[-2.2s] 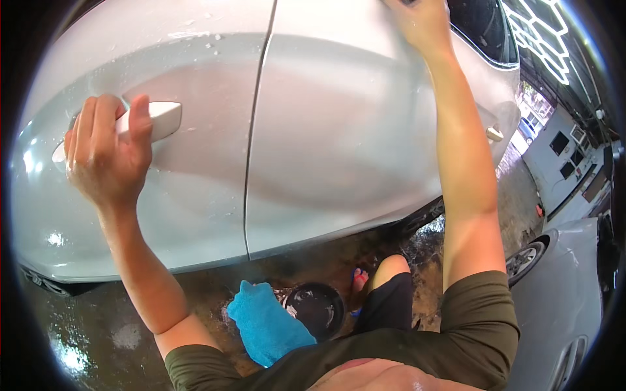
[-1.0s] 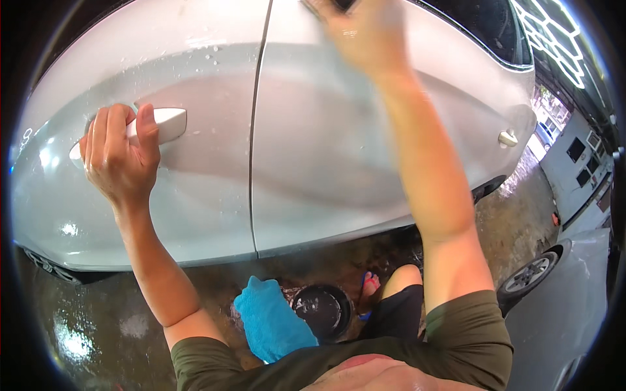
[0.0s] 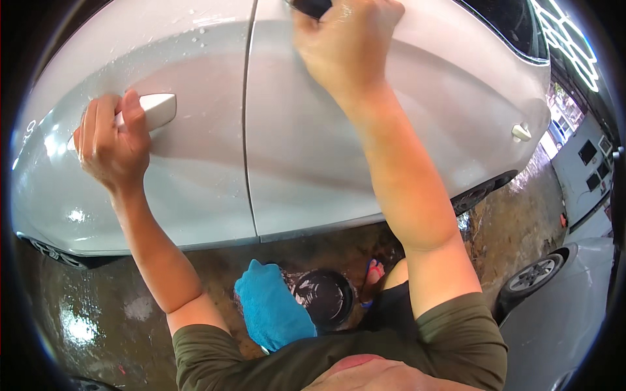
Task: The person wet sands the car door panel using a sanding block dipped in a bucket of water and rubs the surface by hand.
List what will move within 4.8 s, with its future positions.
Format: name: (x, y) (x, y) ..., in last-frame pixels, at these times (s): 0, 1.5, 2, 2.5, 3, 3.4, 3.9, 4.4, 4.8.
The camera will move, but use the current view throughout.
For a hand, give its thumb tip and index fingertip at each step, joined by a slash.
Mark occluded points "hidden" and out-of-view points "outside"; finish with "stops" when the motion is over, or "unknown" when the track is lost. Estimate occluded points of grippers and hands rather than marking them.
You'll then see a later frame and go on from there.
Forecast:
dark sanding block with sandpaper: (311, 7) hidden hidden (341, 285) (333, 291) (334, 292) (313, 295) (324, 284) (354, 270)
left hand: (132, 90)/(125, 108) (136, 86)/(124, 108) (149, 86)/(128, 100) (400, 15)/outside (419, 48)/outside (355, 83)/(337, 20) unknown
right hand: outside outside outside (332, 284)/(330, 284) (337, 292)/(331, 283) (340, 298)/(333, 282) (320, 294)/(314, 287) (332, 288)/(331, 284) (357, 264)/(351, 258)

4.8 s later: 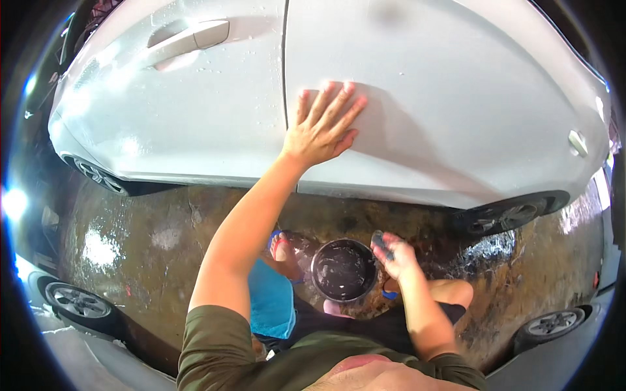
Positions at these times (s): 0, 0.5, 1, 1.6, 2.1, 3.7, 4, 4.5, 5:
dark sanding block with sandpaper: (382, 245) (417, 126) (364, 231) (340, 270) (352, 254) hidden (366, 265) (495, 39) hidden
left hand: (354, 127)/(361, 94) outside outside outside outside unknown
right hand: (388, 240)/(384, 232) (425, 131)/(418, 107) (350, 272)/(343, 266) (344, 271)/(341, 263) (360, 253)/(356, 248) (349, 277)/(349, 271) (370, 267)/(369, 260) (488, 62)/(484, 48) (356, 264)/(350, 263)

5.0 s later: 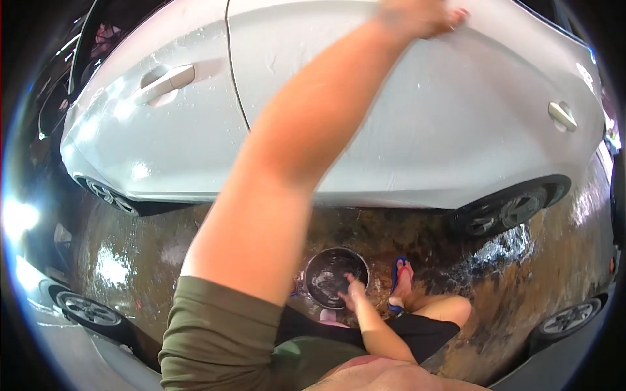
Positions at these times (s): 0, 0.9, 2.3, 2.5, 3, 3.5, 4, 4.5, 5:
blue microfiber towel: (240, 294) (240, 294) (254, 279) (258, 285) (286, 272) (435, 278) (416, 279) (324, 226) (255, 265)
left hand: (451, 8)/outside (335, 199)/(335, 176) (233, 254)/(252, 257) (243, 274)/(256, 279) (330, 265)/(317, 266) (433, 277)/(431, 278) (417, 279)/(414, 278) (308, 257)/(311, 242) (228, 246)/(211, 224)
right hand: (341, 274)/(336, 274) (349, 275)/(350, 277) (348, 264)/(341, 266) (346, 265)/(339, 269) (339, 266)/(334, 268) (330, 267)/(329, 269) (330, 266)/(329, 267) (329, 275)/(328, 275) (329, 276)/(329, 278)

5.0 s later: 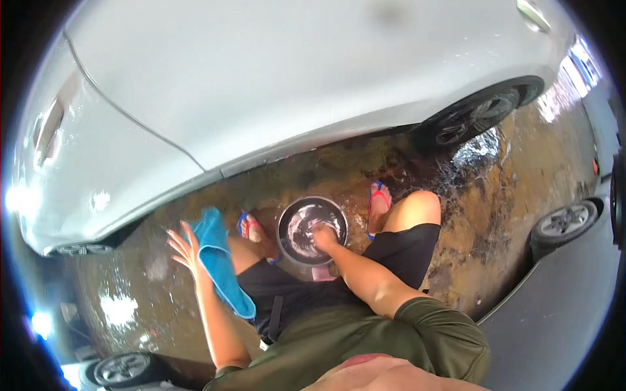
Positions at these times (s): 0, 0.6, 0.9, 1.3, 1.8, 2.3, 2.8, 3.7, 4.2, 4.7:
blue microfiber towel: (220, 260) (225, 273) (231, 267) (232, 271) (224, 262) stops
left hand: (193, 244)/(167, 231) (222, 245)/(201, 237) (224, 240)/(205, 235) (225, 242)/(205, 235) (202, 222)/(179, 212) (47, 87)/(49, 120) unknown
right hand: (307, 230)/(308, 231) (307, 243)/(307, 229) (314, 242)/(315, 236) (322, 181)/(320, 176) unknown

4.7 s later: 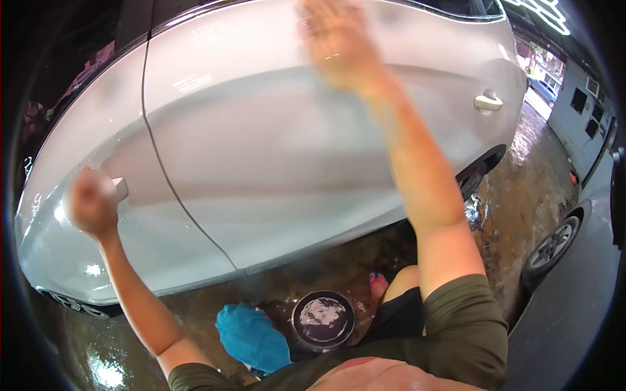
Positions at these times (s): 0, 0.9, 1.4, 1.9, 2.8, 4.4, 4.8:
dark sanding block with sandpaper: (370, 15) (305, 35) hidden hidden outside hidden hidden
right hand: (313, 25)/(312, 2) (313, 52)/(321, 28) unknown

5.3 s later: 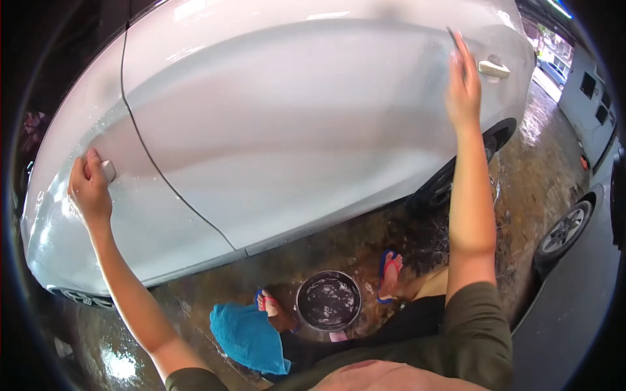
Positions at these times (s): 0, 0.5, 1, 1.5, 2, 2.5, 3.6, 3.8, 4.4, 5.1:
dark sanding block with sandpaper: (455, 41) (418, 14) outside outside hidden hidden outside hidden hidden hidden
left hand: (90, 151)/(89, 177) (91, 153)/(90, 178) (84, 164)/(86, 183) (77, 172)/(82, 194) (80, 162)/(86, 182) (75, 173)/(83, 192) (76, 174)/(86, 190) (73, 182)/(82, 195) (79, 178)/(86, 186) (80, 175)/(88, 186)
right hand: (450, 60)/(453, 40) outside outside (369, 0)/outside outside outside (421, 0)/outside outside outside outside

